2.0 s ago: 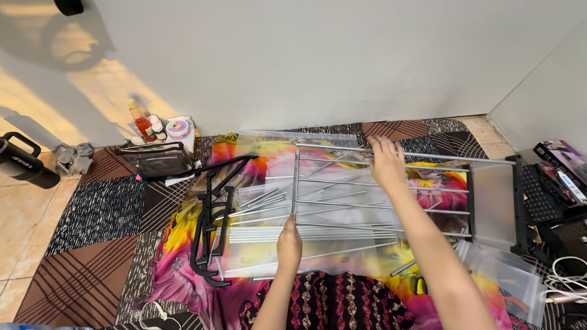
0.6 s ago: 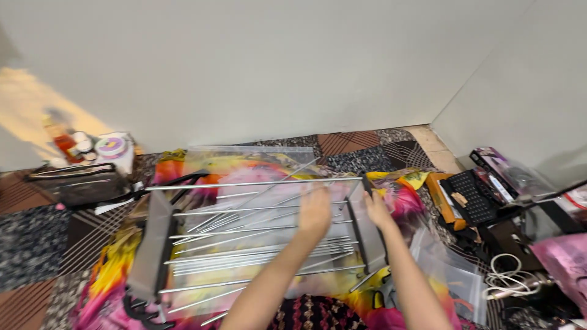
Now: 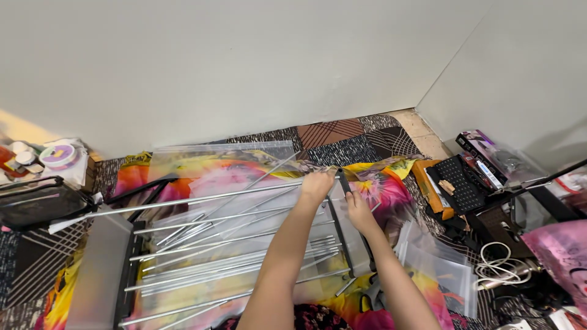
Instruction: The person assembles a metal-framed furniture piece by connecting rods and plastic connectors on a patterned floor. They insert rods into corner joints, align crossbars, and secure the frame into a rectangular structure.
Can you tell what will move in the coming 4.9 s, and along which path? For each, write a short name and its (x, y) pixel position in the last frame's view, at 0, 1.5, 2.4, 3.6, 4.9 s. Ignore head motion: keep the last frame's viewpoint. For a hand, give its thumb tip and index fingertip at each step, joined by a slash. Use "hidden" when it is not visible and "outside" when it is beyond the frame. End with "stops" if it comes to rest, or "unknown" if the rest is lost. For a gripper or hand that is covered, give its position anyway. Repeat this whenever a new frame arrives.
metal rack frame with rods and black connectors: (234, 252) (237, 253) (239, 259) (244, 243) (241, 218)
black plastic crossbar connector: (356, 211) (354, 207) (363, 230) (361, 217) (410, 183)
translucent plastic side panel: (349, 229) (352, 231) (360, 248) (344, 226) (377, 183)
long silver metal rod: (197, 199) (215, 207) (185, 224) (231, 192) (187, 200)
left hand: (328, 179)/(328, 177) (315, 187)/(311, 186) (306, 210)/(311, 199) (185, 235)/(175, 217) (203, 214)/(188, 183)
right hand: (348, 192)/(347, 194) (347, 196)/(351, 196) (337, 205)/(330, 195) (290, 171)/(289, 174) (317, 197)/(324, 183)

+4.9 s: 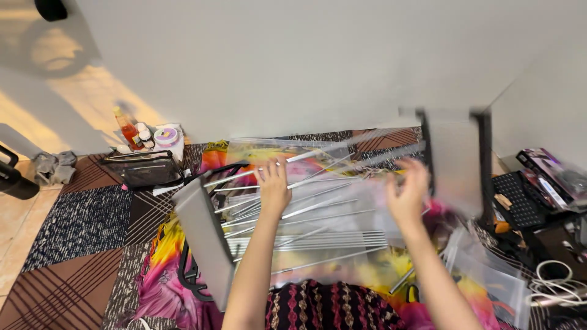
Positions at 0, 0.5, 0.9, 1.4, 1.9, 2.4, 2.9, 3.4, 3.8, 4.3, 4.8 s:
metal rack frame with rods and black connectors: (321, 188) (332, 148) (336, 150) (330, 163) (337, 166) (322, 147) (323, 157) (328, 148) (330, 151) (325, 156) (325, 157)
black plastic crossbar connector: (485, 165) (456, 178) (401, 152) (402, 135) (408, 154) (400, 149) (400, 134) (368, 124) (359, 127) (347, 147) (341, 154)
translucent plastic side panel: (454, 163) (441, 111) (383, 112) (376, 98) (388, 110) (356, 95) (357, 96) (355, 95) (361, 92) (338, 109) (338, 110)
long silver metal rod: (307, 154) (262, 210) stops
left hand: (283, 185)/(278, 156) (307, 171)/(269, 156) (311, 132)/(293, 105) (258, 85)/(260, 77) (299, 81)/(300, 98) (285, 70)/(290, 95) (288, 77)/(292, 103) (282, 77)/(282, 101) (379, 118)/(358, 85) (441, 170)/(406, 152) (427, 176)/(390, 160)
right hand: (389, 177)/(398, 166) (517, 119)/(517, 99) (457, 78)/(444, 71) (385, 161)/(391, 127) (298, 170)/(326, 151) (305, 180)/(330, 170) (312, 166)/(334, 148) (450, 82)/(437, 95) (426, 84)/(416, 95) (411, 81)/(401, 101) (413, 81)/(402, 98)

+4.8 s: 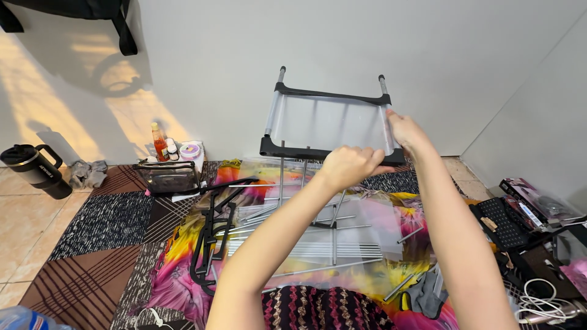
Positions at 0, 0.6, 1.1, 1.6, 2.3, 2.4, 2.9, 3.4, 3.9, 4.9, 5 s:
metal rack frame with rods and black connectors: (319, 160) (319, 157) (326, 158) (316, 154) (318, 153) (317, 153) (317, 152) (321, 148) (324, 144) stops
black plastic crossbar connector: (330, 155) (337, 157) (351, 150) (339, 155) (358, 177) (363, 178) (400, 179) (395, 165) (411, 136) (419, 120) (444, 141)
translucent plastic side panel: (330, 125) (334, 123) (348, 122) (331, 121) (330, 121) (329, 121) (328, 117) (332, 107) (337, 103) (349, 110) (345, 109)
left hand: (393, 172)/(367, 160) (402, 171)/(375, 160) (340, 158)/(326, 136) (294, 165)/(285, 151) (329, 202)/(320, 197) (339, 205)/(329, 200) (411, 226)/(399, 203) (278, 87)/(260, 86) (276, 99)/(285, 108) (295, 112)/(301, 124) (291, 111)/(298, 122)
right hand: (389, 109)/(383, 123) (393, 108)/(385, 123) (403, 108)/(396, 123) (388, 103)/(379, 117) (389, 105)/(381, 120) (388, 105)/(380, 120) (387, 102)/(377, 120) (391, 128)/(380, 145) (412, 129)/(407, 141) (417, 116)/(416, 125) (406, 122)/(419, 124)

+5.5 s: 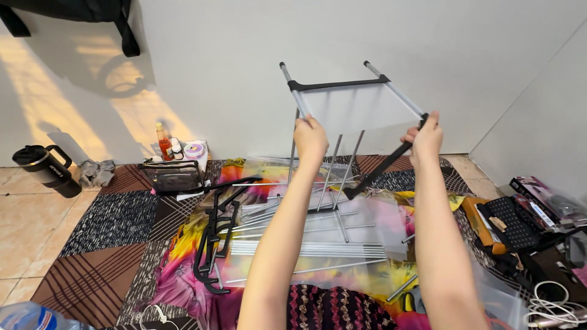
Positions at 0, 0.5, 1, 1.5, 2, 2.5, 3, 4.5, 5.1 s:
metal rack frame with rods and black connectors: (328, 147) (325, 144) (330, 144) (327, 144) (323, 145) (316, 154) (282, 144) (303, 140) (303, 140)
black plastic crossbar connector: (387, 162) (488, 100) (411, 155) (395, 163) (437, 146) (419, 168) (453, 181) (345, 195) (242, 228)
translucent plastic side panel: (355, 110) (344, 105) (353, 105) (346, 106) (325, 111) (341, 137) (283, 126) (317, 100) (317, 100)
left hand: (308, 113)/(312, 123) (293, 105)/(301, 116) (300, 107)/(307, 119) (294, 105)/(300, 117) (388, 82)/(382, 74) (434, 101)/(409, 118) (369, 81)/(348, 99) (331, 211)/(327, 204) (241, 253)/(236, 244)
right hand: (435, 110)/(417, 122) (409, 125)/(423, 119) (429, 114)/(419, 127) (424, 113)/(412, 128) (402, 131)/(414, 133) (437, 140)/(424, 151) (446, 178)/(445, 180) (375, 168)/(371, 171) (278, 231)/(273, 232)

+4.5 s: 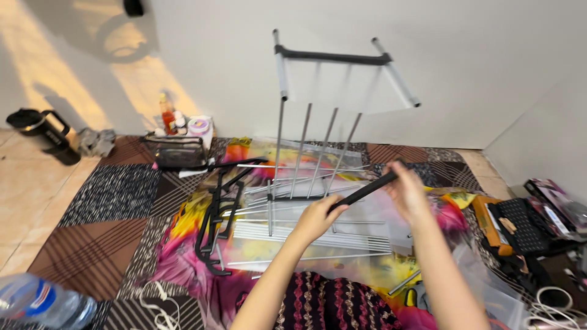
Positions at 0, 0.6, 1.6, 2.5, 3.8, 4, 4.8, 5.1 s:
metal rack frame with rods and black connectors: (319, 126) (319, 126) (319, 126) (373, 141) (379, 158) (378, 160) (381, 148) (381, 150)
black plastic crossbar connector: (365, 191) (246, 212) (262, 221) stops
translucent plastic side panel: (344, 85) (344, 85) (344, 85) (387, 152) (383, 181) (389, 183) (390, 170) (385, 173)
left hand: (348, 207)/(343, 199) (245, 238)/(240, 228) (254, 129)/(254, 120) (313, 96)/(313, 102) (333, 131)/(319, 139) (336, 142)/(324, 154) (377, 117)/(363, 93) (422, 131)/(405, 128)
right hand: (397, 165)/(392, 167) (284, 218)/(278, 218) (410, 132)/(395, 134) (461, 173)/(457, 163) (458, 118)/(449, 127) (461, 117)/(453, 126) (469, 129)/(452, 130) (464, 134)/(444, 141)

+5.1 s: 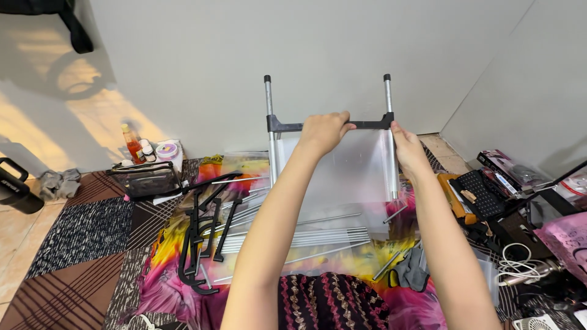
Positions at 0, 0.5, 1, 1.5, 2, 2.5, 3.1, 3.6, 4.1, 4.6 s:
metal rack frame with rods and black connectors: (330, 147) (324, 142) (328, 138) (327, 139) (326, 125) (322, 129) (324, 134) (320, 136) (324, 148) (331, 140)
translucent plastic side panel: (335, 167) (329, 172) (336, 166) (337, 175) (335, 158) (327, 169) (330, 187) (328, 189) (339, 199) (350, 207)
left hand: (356, 124)/(344, 123) (347, 119)/(336, 108) (278, 136)/(278, 151) (283, 152)/(280, 170) (281, 132)/(260, 124) (355, 110)/(347, 106) (355, 113)/(344, 113) (288, 134)/(271, 119) (279, 152)/(272, 164) (285, 157)/(275, 167)
right hand: (394, 121)/(382, 130) (391, 128)/(380, 137) (359, 119)/(368, 102) (336, 117)/(344, 113) (387, 112)/(393, 119) (383, 128)/(379, 137) (387, 139)/(393, 145) (316, 123)/(320, 106) (280, 133)/(296, 121) (287, 121)/(302, 107)

